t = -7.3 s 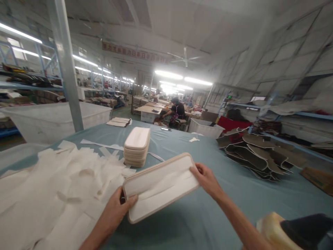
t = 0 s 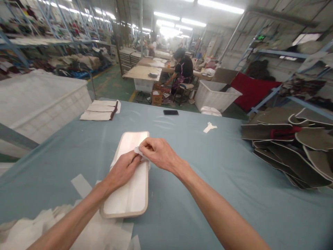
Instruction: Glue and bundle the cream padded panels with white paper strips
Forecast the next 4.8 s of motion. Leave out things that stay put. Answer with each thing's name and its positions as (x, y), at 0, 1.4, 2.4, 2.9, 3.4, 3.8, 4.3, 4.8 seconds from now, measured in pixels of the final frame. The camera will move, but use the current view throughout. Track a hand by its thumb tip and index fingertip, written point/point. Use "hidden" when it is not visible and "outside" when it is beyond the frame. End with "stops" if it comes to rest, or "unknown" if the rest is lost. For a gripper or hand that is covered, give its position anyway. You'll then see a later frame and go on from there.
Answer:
long white paper strip: (139, 152) (140, 153) (138, 157) (140, 164) (141, 160) (141, 159) stops
left hand: (142, 155)/(143, 161) (146, 149)/(145, 161) (145, 149)/(143, 158) (140, 163)/(148, 160) (142, 160)/(147, 152) (143, 161)/(148, 151) (141, 157)/(144, 148) (135, 153)/(138, 150)
right hand: (142, 149)/(141, 155) (145, 164)/(144, 170) (144, 169)/(146, 170) (146, 166)/(145, 169) (147, 156)/(147, 154) (145, 157)/(145, 153) (147, 154)/(149, 157) (153, 155)/(155, 161)

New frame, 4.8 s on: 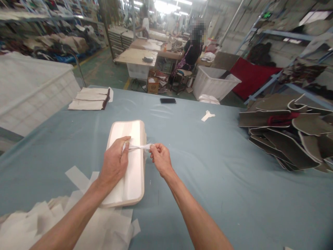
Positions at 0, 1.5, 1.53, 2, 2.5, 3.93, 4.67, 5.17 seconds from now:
long white paper strip: (138, 147) (137, 152) (137, 152) (139, 153) (136, 153) (129, 154) (134, 150) (131, 163)
left hand: (128, 143)/(132, 140) (128, 143)/(128, 156) (128, 142)/(127, 156) (133, 144)/(130, 157) (126, 148)/(119, 159) (122, 144)/(114, 159) (134, 153)/(134, 150) unknown
right hand: (149, 145)/(151, 150) (147, 141)/(150, 146) (147, 141)/(150, 146) (150, 144)/(153, 147) (151, 146)/(155, 148) (137, 149)/(149, 153) (140, 149)/(148, 155) (139, 149)/(148, 156)

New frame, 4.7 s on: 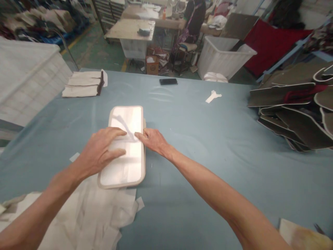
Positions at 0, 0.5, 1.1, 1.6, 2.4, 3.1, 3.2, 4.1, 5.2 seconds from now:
long white paper strip: (130, 135) (128, 149) (138, 133) (142, 125) (144, 126) (141, 135) (140, 134) (138, 136) (136, 138)
right hand: (136, 134)/(145, 141) (135, 134)/(145, 141) (137, 133)/(144, 142) (140, 130)/(145, 140) (145, 139)/(148, 141) (142, 131)/(147, 139) (141, 129)/(147, 138) (138, 126)/(145, 138) (140, 142)/(146, 146)

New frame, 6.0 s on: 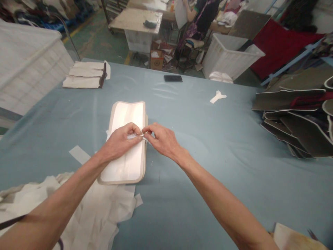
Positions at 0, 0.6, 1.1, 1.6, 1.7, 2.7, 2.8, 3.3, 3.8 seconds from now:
long white paper strip: (142, 135) (143, 136) (144, 138) (146, 138) (146, 139) (145, 138) (146, 137) (146, 138) (147, 141)

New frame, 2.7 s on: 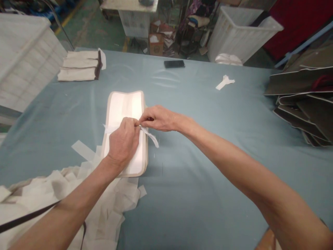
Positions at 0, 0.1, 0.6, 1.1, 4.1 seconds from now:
cream padded panel: (126, 131) (126, 131) (126, 131) (126, 131) (120, 139)
stack of cream padded panels: (126, 134) (126, 134) (126, 134) (126, 134) (121, 142)
long white paper strip: (144, 130) (144, 130) (144, 130) (145, 133) (126, 137)
left hand: (138, 127)/(136, 125) (138, 127)/(136, 125) (138, 128)/(137, 126) (139, 126)/(134, 132) (99, 125)/(128, 132)
right hand: (144, 124)/(141, 128) (144, 124)/(143, 128) (143, 123)/(143, 126) (147, 123)/(144, 124) (133, 130)/(120, 135)

